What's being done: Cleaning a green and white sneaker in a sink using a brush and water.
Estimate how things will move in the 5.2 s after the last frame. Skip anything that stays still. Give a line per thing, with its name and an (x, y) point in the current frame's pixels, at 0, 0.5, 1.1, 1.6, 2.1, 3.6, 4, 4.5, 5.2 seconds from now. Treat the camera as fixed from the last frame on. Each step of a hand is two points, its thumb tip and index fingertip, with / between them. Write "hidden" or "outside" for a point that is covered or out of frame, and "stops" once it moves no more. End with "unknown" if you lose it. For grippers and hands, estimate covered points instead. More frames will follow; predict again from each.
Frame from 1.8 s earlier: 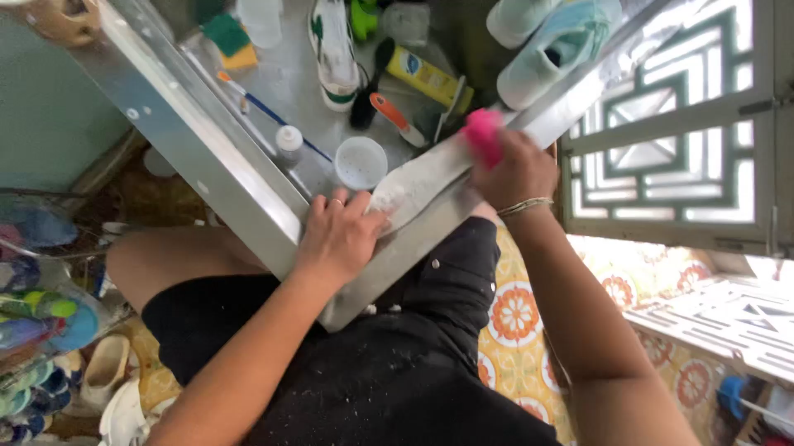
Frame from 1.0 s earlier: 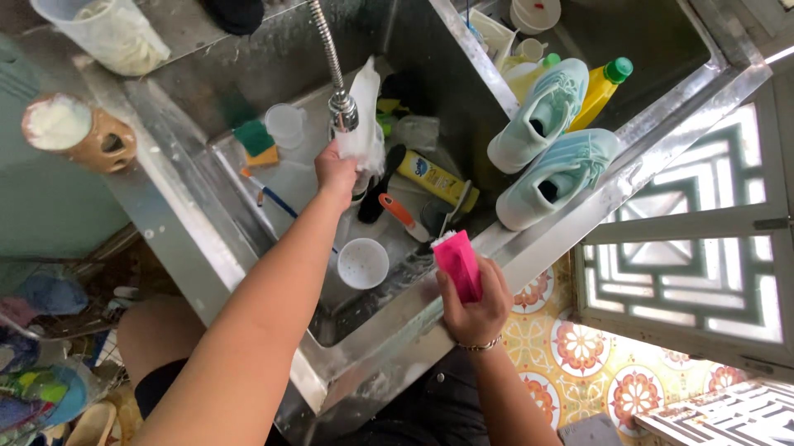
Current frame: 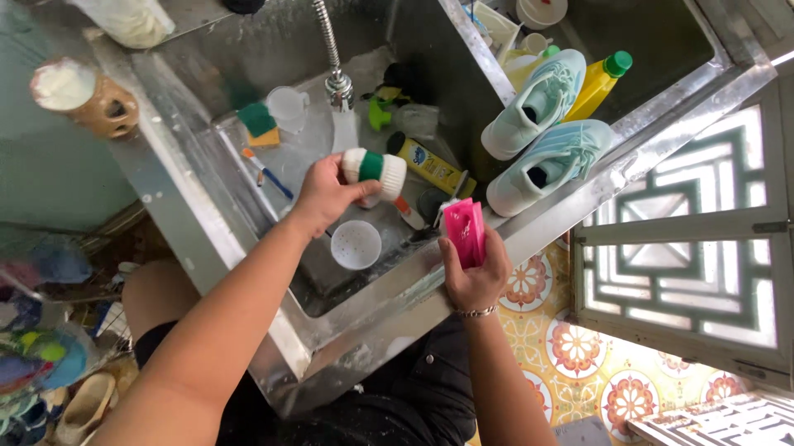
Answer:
pink scrub brush: (463, 232) (449, 276) (401, 308) (387, 329) (423, 301) (400, 316) (418, 305) (400, 326) (423, 301)
green and white sneaker: (373, 173) (345, 292) (320, 332) (313, 324) (325, 310) (328, 302) stops
left hand: (378, 185)/(374, 168) (383, 318)/(367, 290) (383, 330)/(382, 312) (377, 341)/(384, 317) (378, 321)/(399, 308) (387, 312)/(401, 300) (386, 320)/(404, 308) (387, 325)/(407, 308) (384, 313)/(401, 308)
right hand: (446, 238)/(476, 226) (432, 295)/(463, 247) (400, 308)/(406, 288) (380, 326)/(395, 313) (413, 302)/(431, 287) (397, 319)/(410, 298) (404, 311)/(422, 290) (394, 322)/(408, 308) (409, 304)/(433, 288)

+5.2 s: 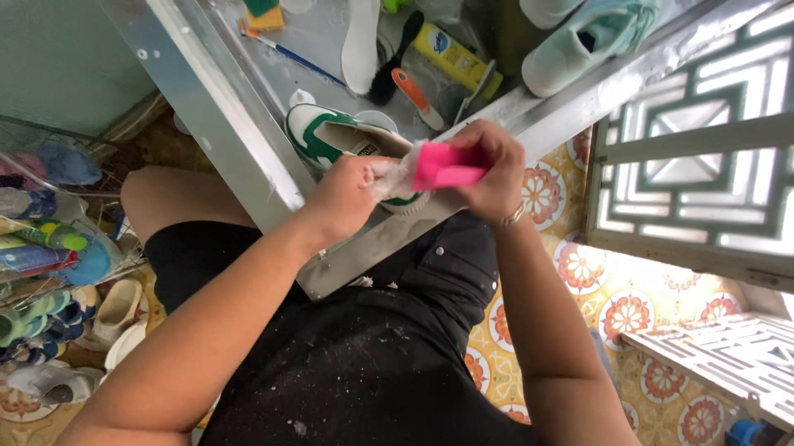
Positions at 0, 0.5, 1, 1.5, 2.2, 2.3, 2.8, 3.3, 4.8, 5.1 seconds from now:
pink scrub brush: (445, 167) (444, 169) (508, 139) (495, 154) (478, 166) (459, 170) (441, 146) (427, 112) (401, 62) (406, 62)
green and white sneaker: (349, 144) (347, 139) (370, 157) (369, 166) (360, 156) (359, 155) (367, 113) (362, 58) (341, 26) (337, 39)
left hand: (402, 181)/(420, 178) (402, 183)/(420, 172) (373, 168)/(392, 163) (373, 163)/(390, 186) (409, 192)/(416, 169) (410, 195)/(413, 169) (387, 232)/(397, 218) (344, 103)/(350, 93) outside outside
right hand: (431, 170)/(456, 154) (430, 171)/(451, 154) (504, 134)/(513, 127) (504, 145)/(494, 136) (485, 160)/(490, 138) (451, 184)/(466, 147) (406, 197)/(421, 144) (389, 145)/(412, 108) (364, 92)/(386, 60) (375, 85)/(379, 66)

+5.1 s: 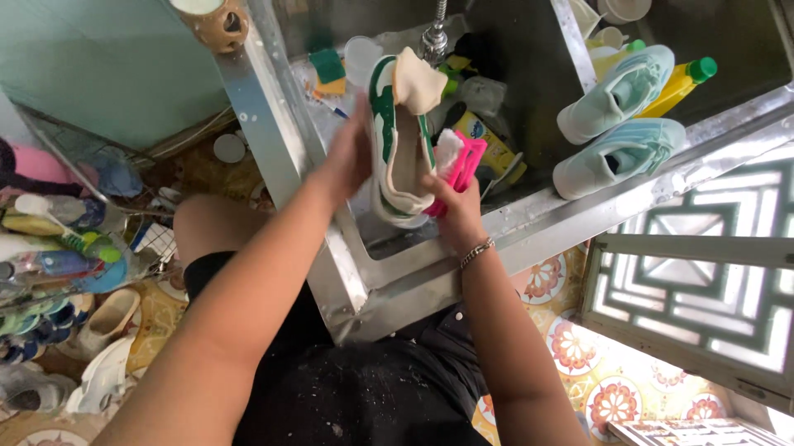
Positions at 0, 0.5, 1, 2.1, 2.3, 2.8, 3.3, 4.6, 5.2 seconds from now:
pink scrub brush: (457, 165) (429, 183) (402, 204) (451, 225) (445, 232) (474, 217) (476, 221) (440, 243) (448, 241)
green and white sneaker: (402, 136) (358, 79) (361, 84) (434, 173) stops
left hand: (359, 93)/(403, 99) (319, 80)/(355, 66) (324, 78)/(367, 74) (425, 151)/(439, 172) (425, 154)/(439, 174) stops
right hand: (426, 179)/(430, 161) (424, 201)/(432, 195) (406, 221)/(418, 213) (440, 239)/(451, 212) (436, 243)/(439, 224) (456, 228)/(463, 199) (458, 234)/(467, 204) (439, 252)/(438, 231) (440, 255)/(451, 227)

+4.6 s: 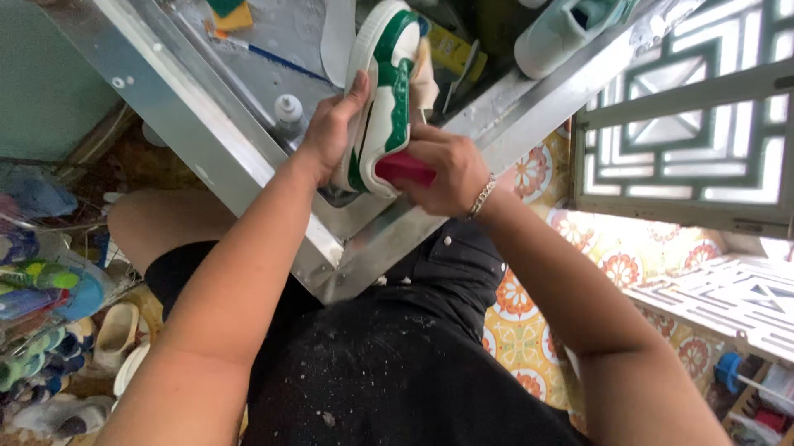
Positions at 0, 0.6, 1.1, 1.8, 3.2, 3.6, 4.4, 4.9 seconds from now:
pink scrub brush: (404, 170) (412, 165) (412, 159) (422, 155) (405, 163) (414, 152) (411, 85) (369, 143)
green and white sneaker: (383, 99) (380, 98) (379, 97) (381, 96) (382, 98) (378, 98) (301, 32) outside
left hand: (358, 74)/(388, 101) (356, 73)/(387, 99) (357, 76)/(386, 98) (356, 76)/(386, 99) (355, 72)/(384, 107) (354, 74)/(385, 103) (242, 30)/(295, 10) (245, 34)/(251, 9)
right hand: (406, 180)/(397, 157) (409, 183)/(410, 148) (409, 174)/(410, 153) (418, 174)/(412, 141) (405, 183)/(405, 159) (429, 165)/(429, 144) (416, 105)/(424, 82) (365, 137)/(372, 130)

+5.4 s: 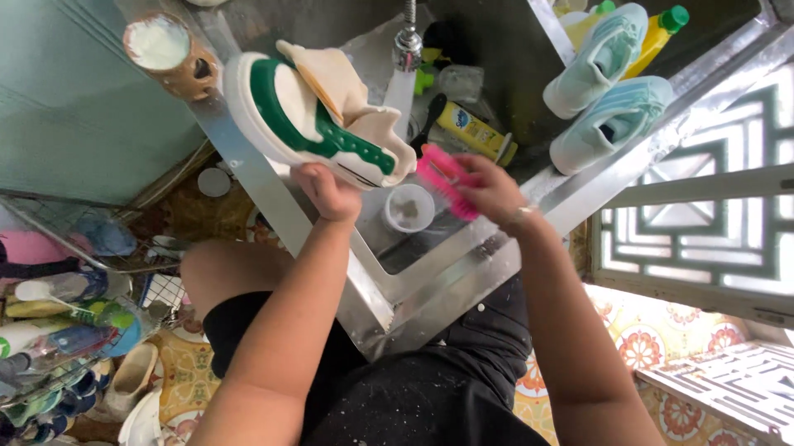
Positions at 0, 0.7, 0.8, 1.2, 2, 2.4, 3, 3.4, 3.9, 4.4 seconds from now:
pink scrub brush: (447, 181) (460, 232) (459, 229) (457, 220) (454, 235) (462, 242) (447, 246) (457, 201) (452, 241) (462, 236)
green and white sneaker: (320, 118) (420, 163) (422, 165) (408, 152) (426, 168) (428, 168) (427, 179) (422, 170) (430, 169) (430, 171)
left hand: (309, 167)/(306, 135) (398, 185)/(400, 177) (402, 189)/(405, 172) (385, 164)/(391, 171) (405, 156)/(419, 179) (404, 163)/(421, 183) (402, 166)/(417, 180) (402, 163)/(417, 177) (414, 161)/(423, 168) (414, 166)/(428, 175)
right hand: (457, 193)/(450, 168) (449, 243)/(461, 228) (439, 241)/(452, 237) (448, 228)/(445, 220) (444, 245)/(451, 231) (449, 216)/(440, 232) (432, 259)/(439, 246) (452, 179)/(440, 195) (455, 206)/(446, 229) (455, 200)/(445, 222)

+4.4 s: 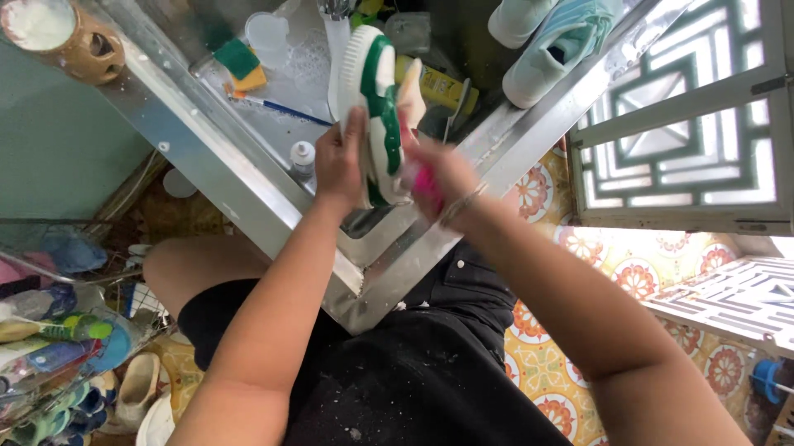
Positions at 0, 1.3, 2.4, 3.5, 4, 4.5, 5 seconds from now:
pink scrub brush: (422, 181) (377, 150) (420, 182) (398, 170) (411, 142) (395, 169) (394, 155)
green and white sneaker: (376, 116) (286, 197) (368, 232) (367, 259) (363, 257) stops
left hand: (355, 112)/(377, 124) (320, 193)/(296, 158) (335, 225)/(343, 211) (356, 175)/(360, 160) (355, 172)/(361, 159) (352, 168)/(359, 161) (354, 166)/(357, 172)
right hand: (408, 144)/(402, 169) (371, 183)/(374, 168) (410, 217)/(428, 178) (392, 180)/(404, 150) (402, 156)/(414, 133) (400, 167)/(410, 129) (392, 166)/(405, 142)

